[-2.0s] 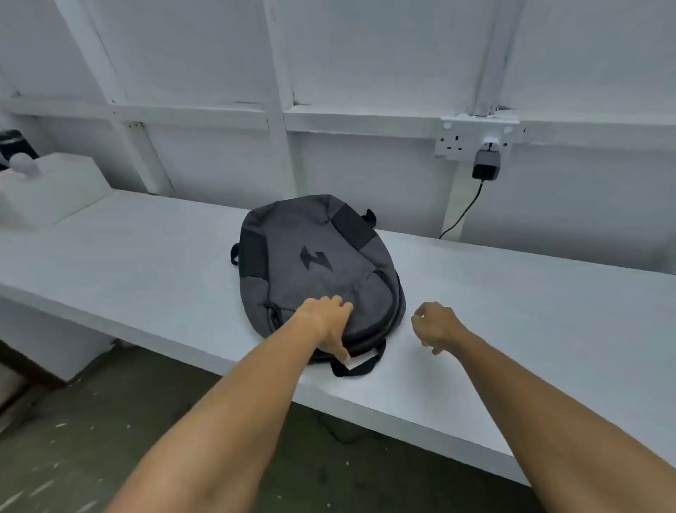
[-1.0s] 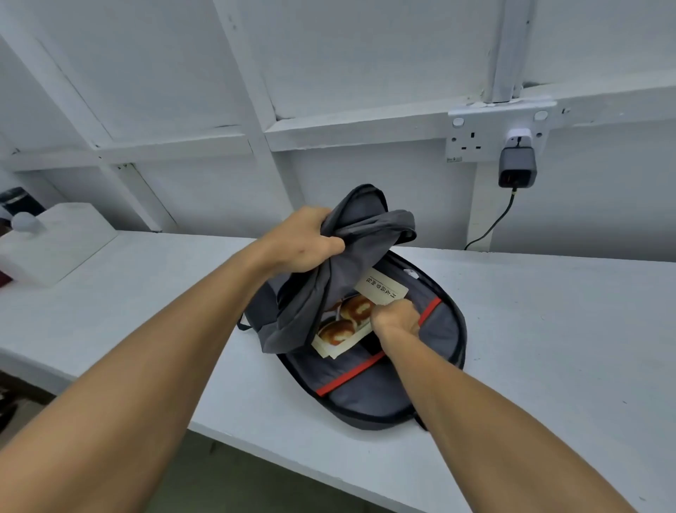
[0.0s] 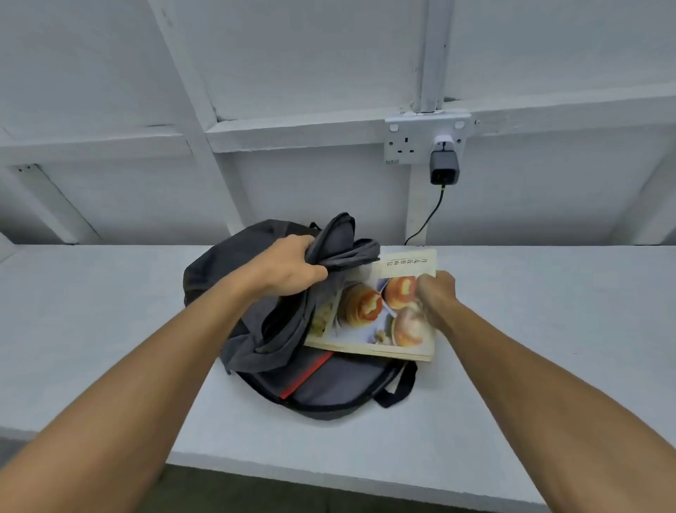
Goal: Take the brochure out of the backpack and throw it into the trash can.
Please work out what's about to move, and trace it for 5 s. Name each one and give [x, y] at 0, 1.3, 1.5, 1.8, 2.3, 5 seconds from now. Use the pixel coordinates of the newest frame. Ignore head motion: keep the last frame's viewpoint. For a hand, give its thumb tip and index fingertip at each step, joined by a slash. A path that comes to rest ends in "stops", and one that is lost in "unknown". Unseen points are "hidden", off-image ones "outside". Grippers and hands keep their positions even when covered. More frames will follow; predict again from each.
dark gray backpack: [296, 317] [324, 317] [324, 317] [324, 317] [324, 317] hidden
pastry brochure: [375, 305] [642, 275] [590, 273] [584, 285] [599, 289] outside
left hand: [324, 269]/[317, 269] [563, 262]/[565, 255] [532, 272]/[529, 265] [531, 289]/[521, 281] [536, 314]/[531, 296] outside
right hand: [421, 287]/[414, 279] outside [672, 285]/[652, 259] [640, 291]/[645, 283] [645, 309]/[651, 293] outside

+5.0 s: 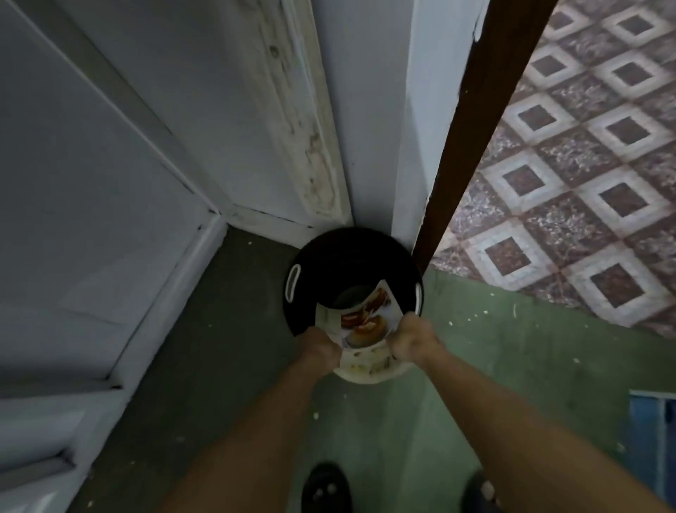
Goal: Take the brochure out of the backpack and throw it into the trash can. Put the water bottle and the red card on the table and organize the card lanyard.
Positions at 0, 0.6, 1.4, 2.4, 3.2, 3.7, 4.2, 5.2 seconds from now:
left hand: [334, 348]/[324, 345] [325, 323]/[303, 314] unknown
right hand: [388, 331]/[399, 329] [391, 321]/[407, 303] unknown

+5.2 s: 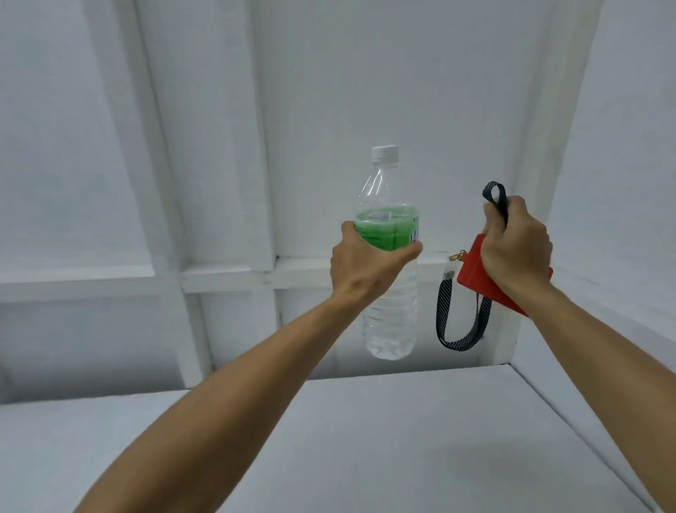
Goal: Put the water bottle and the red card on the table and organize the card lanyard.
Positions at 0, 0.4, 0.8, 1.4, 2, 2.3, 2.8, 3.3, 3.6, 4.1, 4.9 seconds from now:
water bottle with green label: [388, 254] [82, 348] outside outside outside outside outside stops
red card holder with lanyard: [496, 275] [219, 367] outside outside outside outside outside outside outside outside outside
left hand: [419, 243]/[371, 227] [125, 333]/[70, 317] outside outside outside outside outside outside outside outside outside
right hand: [492, 203]/[491, 210] [214, 290]/[215, 300] outside outside outside outside outside outside outside outside outside

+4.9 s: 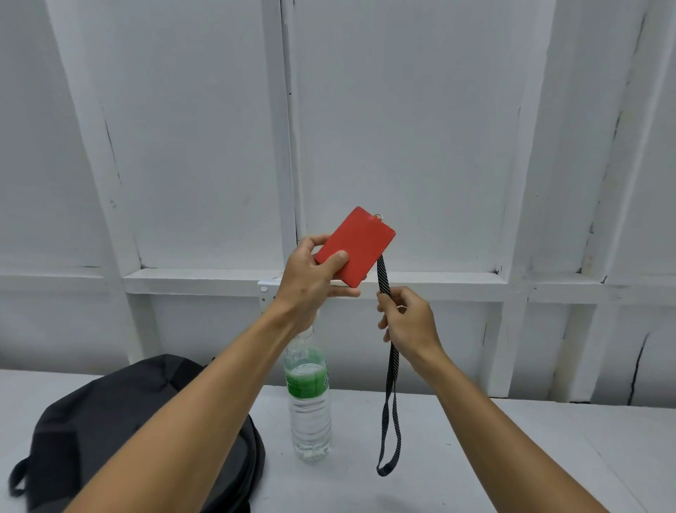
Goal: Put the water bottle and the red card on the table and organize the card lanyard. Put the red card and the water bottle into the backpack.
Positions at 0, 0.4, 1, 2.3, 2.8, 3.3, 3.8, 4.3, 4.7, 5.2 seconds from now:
dark gray backpack: [132, 434] [132, 434] [132, 434] [132, 434] [132, 434] [132, 434] [132, 434] [132, 434] [132, 434] [145, 463]
red card holder with lanyard: [356, 246] [389, 291] [380, 348] [388, 330] [367, 378] [394, 343] [378, 325] [378, 387] [338, 465] [257, 492]
left hand: [344, 252]/[334, 242] [360, 290]/[369, 292] [380, 319]/[386, 327] [367, 315]/[379, 320] [367, 353]/[380, 358] [372, 330]/[383, 332] [365, 320]/[371, 313] [347, 402]/[357, 399] [301, 481]/[301, 458] [194, 489]/[198, 485]
right hand: [382, 292]/[378, 300] [389, 325]/[383, 330] [416, 337]/[410, 343] [398, 350]/[389, 359] [405, 367]/[405, 375] [394, 366]/[381, 355] [384, 380]/[373, 377] [396, 375]/[370, 385] [350, 462]/[348, 461] [272, 483]/[264, 479]

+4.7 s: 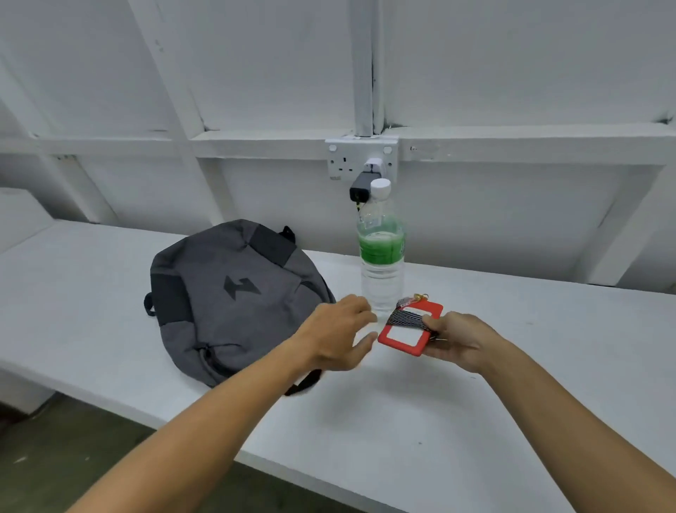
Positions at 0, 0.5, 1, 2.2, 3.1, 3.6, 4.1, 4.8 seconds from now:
dark gray backpack: [235, 301] [228, 301] [213, 294] [235, 303] [244, 299] [255, 296] [254, 289] [255, 288]
water bottle with green label: [381, 252] [381, 252] [381, 252] [381, 252] [381, 252] [382, 261] [321, 242] [287, 294]
red card holder with lanyard: [410, 326] [333, 337] [268, 312] hidden hidden hidden hidden hidden
left hand: [374, 334]/[374, 316] [278, 328]/[281, 325] [251, 280]/[256, 280] [285, 295]/[283, 304] [249, 259]/[253, 252] [233, 243]/[239, 241] [235, 230]/[244, 223] [246, 231]/[256, 223]
right hand: [423, 325]/[420, 324] [346, 332]/[339, 328] [265, 304]/[267, 302] [333, 330]/[341, 335] [366, 179]/[393, 168] [374, 193]/[391, 196] [362, 169]/[367, 179] [304, 296]/[312, 297]

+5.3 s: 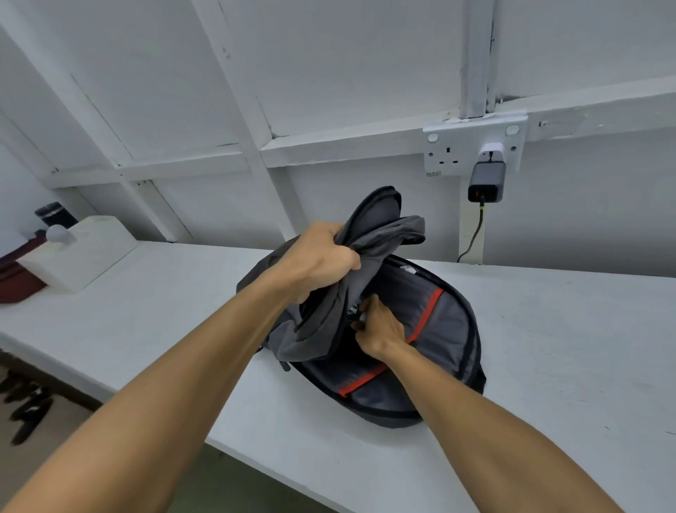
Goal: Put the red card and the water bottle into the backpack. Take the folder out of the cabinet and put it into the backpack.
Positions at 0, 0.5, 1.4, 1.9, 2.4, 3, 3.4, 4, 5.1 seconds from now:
dark gray backpack: [359, 317] [355, 330] [342, 323] [342, 323] hidden hidden hidden hidden hidden
left hand: [356, 263]/[365, 252] [388, 295]/[390, 293] [494, 334]/[468, 293] outside unknown
right hand: [359, 326]/[363, 310] [412, 299]/[403, 297] [497, 295]/[511, 284] outside unknown

